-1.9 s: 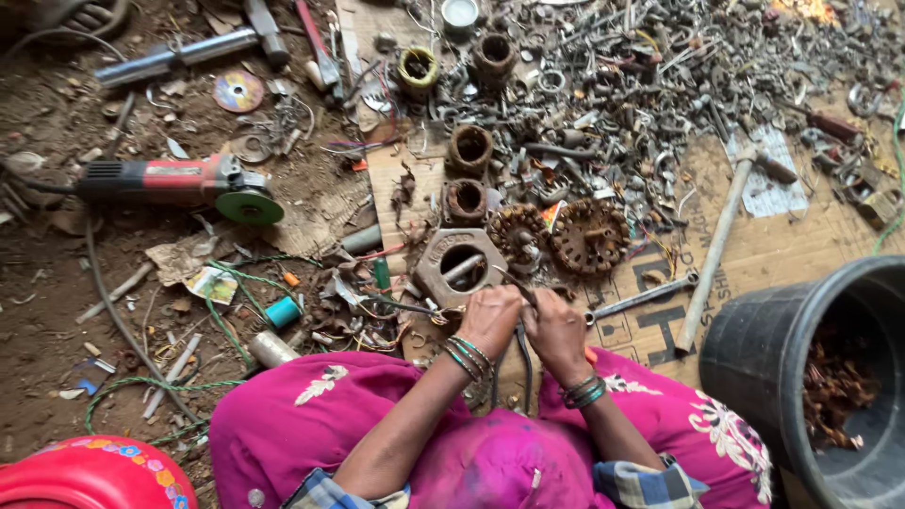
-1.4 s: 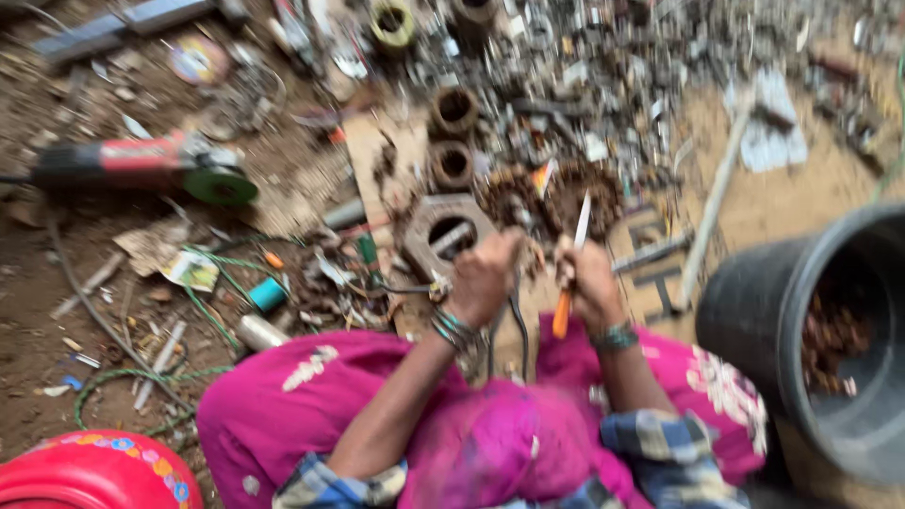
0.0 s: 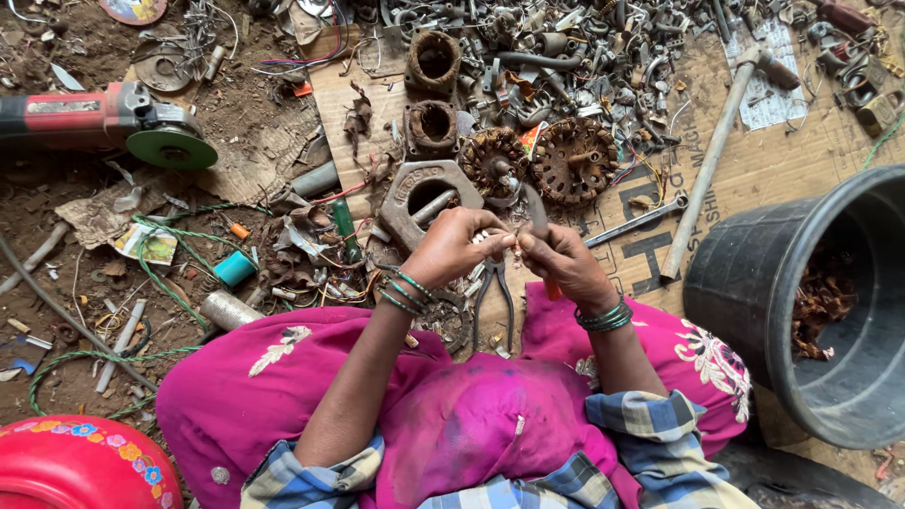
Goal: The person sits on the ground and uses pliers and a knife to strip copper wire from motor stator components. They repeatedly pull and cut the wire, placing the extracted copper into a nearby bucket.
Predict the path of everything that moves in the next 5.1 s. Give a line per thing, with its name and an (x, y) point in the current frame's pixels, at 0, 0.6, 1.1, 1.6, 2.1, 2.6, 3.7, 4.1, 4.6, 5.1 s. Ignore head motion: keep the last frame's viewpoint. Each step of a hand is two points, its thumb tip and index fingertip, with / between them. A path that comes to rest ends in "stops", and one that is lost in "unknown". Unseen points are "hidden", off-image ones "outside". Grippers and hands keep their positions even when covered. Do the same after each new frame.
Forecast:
orange-handled knife: (543, 240) (562, 234) (569, 235) (561, 241) (553, 239) (547, 237) (602, 234) (546, 248) (551, 243) (553, 243)
small copper wire bundle: (506, 242) (512, 218) (522, 228) (527, 226) (523, 229) (523, 229) (489, 210) (517, 230) stops
left hand: (509, 238)/(504, 240) (493, 203)/(505, 225) (514, 220)/(518, 232) (530, 239)/(522, 242) (525, 238)/(517, 248) (523, 243)/(515, 244) (485, 192)/(488, 184) (523, 223)/(521, 213) (531, 232)/(525, 221) (527, 230)/(516, 227)
right hand: (526, 240)/(517, 248) (524, 236)/(530, 206) (529, 228)/(536, 213) (543, 219)/(540, 216) (532, 220)/(530, 219) (530, 218)/(531, 222) (608, 203)/(594, 203) (534, 223)/(521, 226) stops

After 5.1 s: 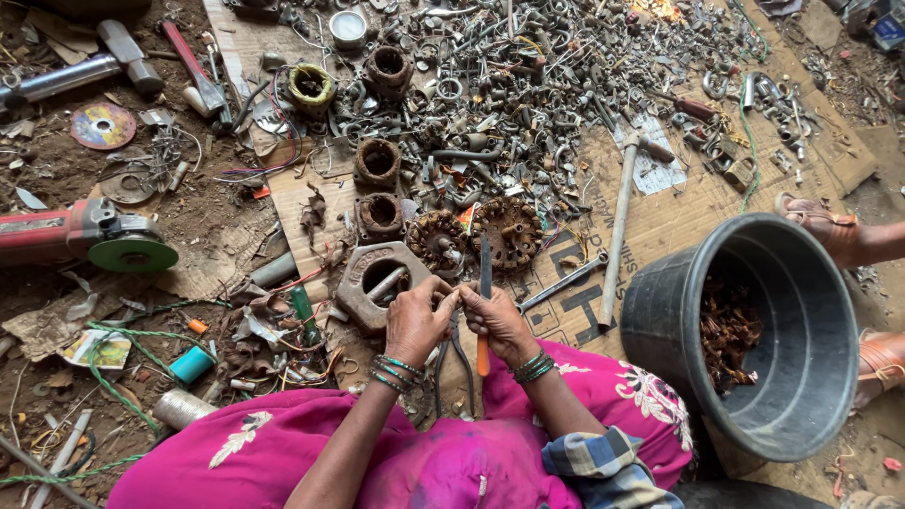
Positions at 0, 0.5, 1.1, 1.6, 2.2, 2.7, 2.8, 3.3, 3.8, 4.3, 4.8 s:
orange-handled knife: (484, 303) (529, 291) (466, 305) (477, 308) (466, 308) (473, 301) (469, 307) (466, 313) (463, 313) (468, 309) (476, 307)
small copper wire bundle: (452, 297) (438, 286) (436, 285) (435, 294) (436, 294) (432, 294) (430, 294) (430, 300) (435, 301) (437, 298) (450, 289)
left hand: (457, 294)/(448, 293) (439, 276)/(445, 276) (431, 274)/(433, 272) (426, 273)/(433, 271) (433, 275)/(437, 274) (428, 275)/(434, 280) (423, 273)/(430, 279) (423, 275)/(434, 278) (439, 288)/(441, 286) (434, 280)/(438, 285) (440, 279)/(446, 280)
right hand: (465, 289)/(459, 293) (528, 263)/(519, 265) (439, 314)/(437, 286) (447, 310)/(447, 297) (438, 313)/(438, 300) (445, 301)/(443, 294) (439, 310)/(443, 298) (447, 312)/(437, 306) (436, 317)/(438, 301) (446, 310)/(443, 304) (458, 303)/(453, 301)

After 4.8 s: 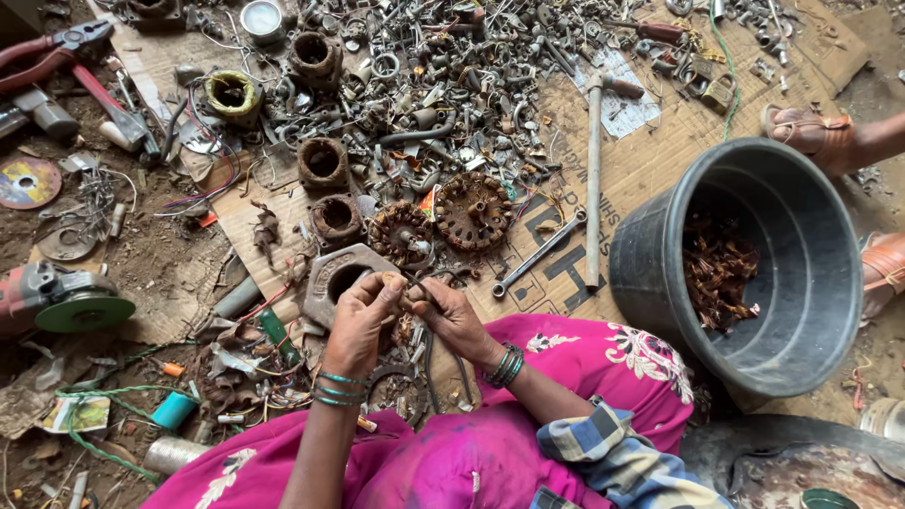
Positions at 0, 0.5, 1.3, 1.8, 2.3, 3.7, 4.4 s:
orange-handled knife: (434, 304) (430, 317) (450, 356) (441, 362) (447, 359) (405, 323) (415, 311)
small copper wire bundle: (404, 291) (379, 310) (358, 326) (358, 330) (364, 332) (371, 333) (387, 314)
left hand: (393, 283)/(400, 282) (378, 302)/(397, 294) (332, 307)/(370, 317) (332, 306)/(360, 327) (338, 312)/(367, 327) (348, 308)/(373, 325) (372, 327)/(369, 310)
right hand: (413, 305)/(412, 303) (402, 314)/(393, 302) (442, 363)/(433, 334) (425, 359)/(425, 344) (429, 356)/(430, 342) (392, 327)/(386, 336) (406, 302)/(393, 311)

